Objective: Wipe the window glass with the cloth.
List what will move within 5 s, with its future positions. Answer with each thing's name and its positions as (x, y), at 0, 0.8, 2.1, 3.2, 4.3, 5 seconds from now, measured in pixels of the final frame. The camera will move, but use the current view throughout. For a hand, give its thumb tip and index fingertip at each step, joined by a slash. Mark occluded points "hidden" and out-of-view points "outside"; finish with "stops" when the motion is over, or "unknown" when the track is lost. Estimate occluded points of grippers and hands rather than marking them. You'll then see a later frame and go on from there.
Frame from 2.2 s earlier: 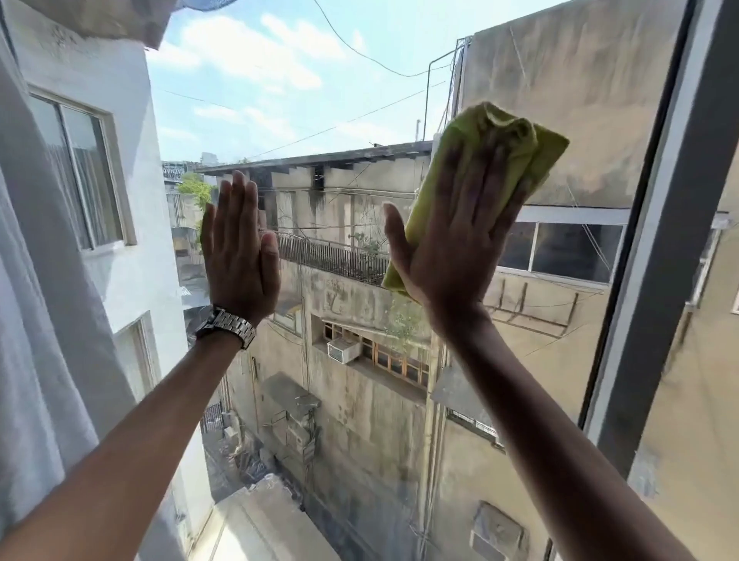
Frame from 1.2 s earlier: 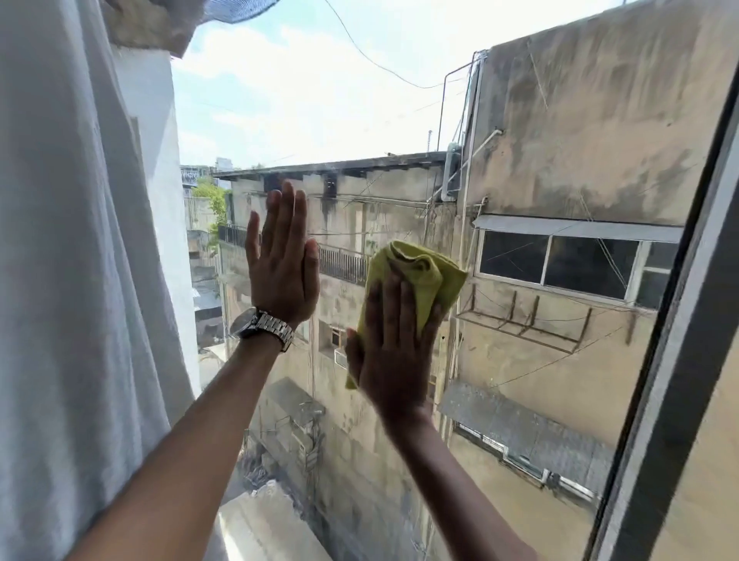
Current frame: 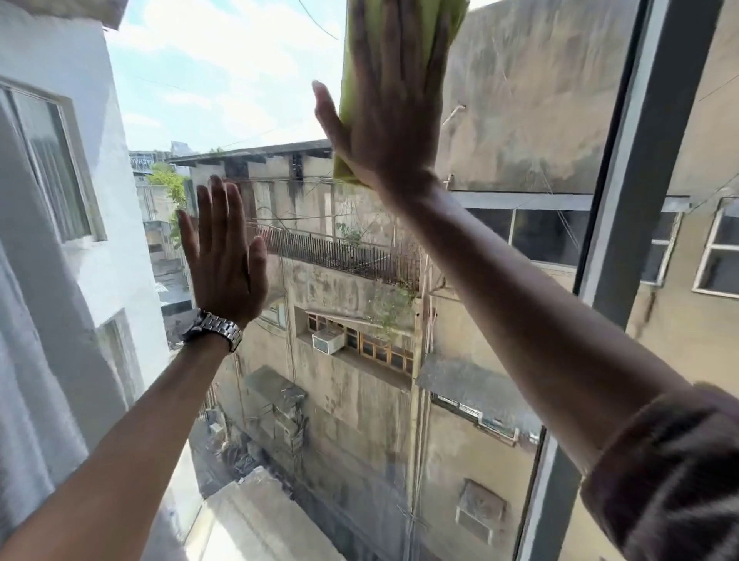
folded green cloth: (396, 64) (401, 72) (346, 102) (388, 193) (432, 82) (346, 219)
right hand: (327, 75)/(372, 9) (319, 101)/(371, 28) (269, 153)/(327, 90) (298, 236)/(362, 185) (307, 102)/(404, 61) (279, 267)/(310, 216)

